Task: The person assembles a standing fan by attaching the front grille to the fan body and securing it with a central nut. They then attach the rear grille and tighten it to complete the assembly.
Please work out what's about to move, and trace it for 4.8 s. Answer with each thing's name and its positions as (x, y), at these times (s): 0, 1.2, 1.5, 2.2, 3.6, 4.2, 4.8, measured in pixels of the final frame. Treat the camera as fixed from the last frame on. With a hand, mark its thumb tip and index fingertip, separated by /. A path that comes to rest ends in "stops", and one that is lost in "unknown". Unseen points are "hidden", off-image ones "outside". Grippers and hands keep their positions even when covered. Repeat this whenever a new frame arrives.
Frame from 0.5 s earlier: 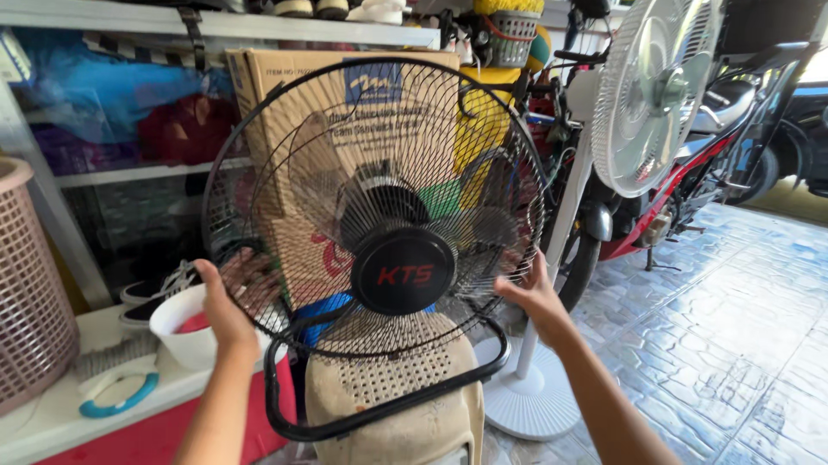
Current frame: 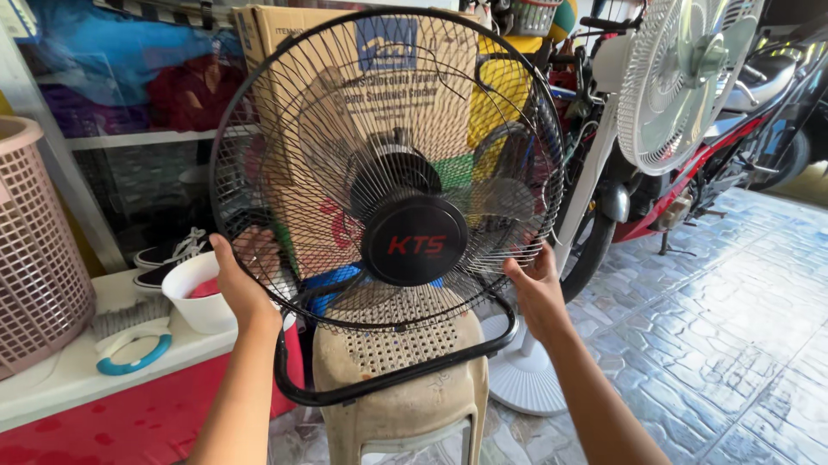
black KTS fan with wire grille: (405, 217) (411, 214) (410, 215) (409, 218) (405, 51) stops
left hand: (211, 239)/(254, 228) (317, 278)/(247, 244) (320, 278)/(248, 241) (300, 297)/(235, 271) (343, 315)/(288, 313) (383, 249)/(310, 147) (384, 231)/(306, 125)
right hand: (511, 261)/(526, 236) (517, 267)/(532, 246) (518, 270)/(535, 247) (535, 278)/(541, 258) (542, 297)/(567, 257) (721, 173)/(697, 95) (749, 218)/(730, 94)

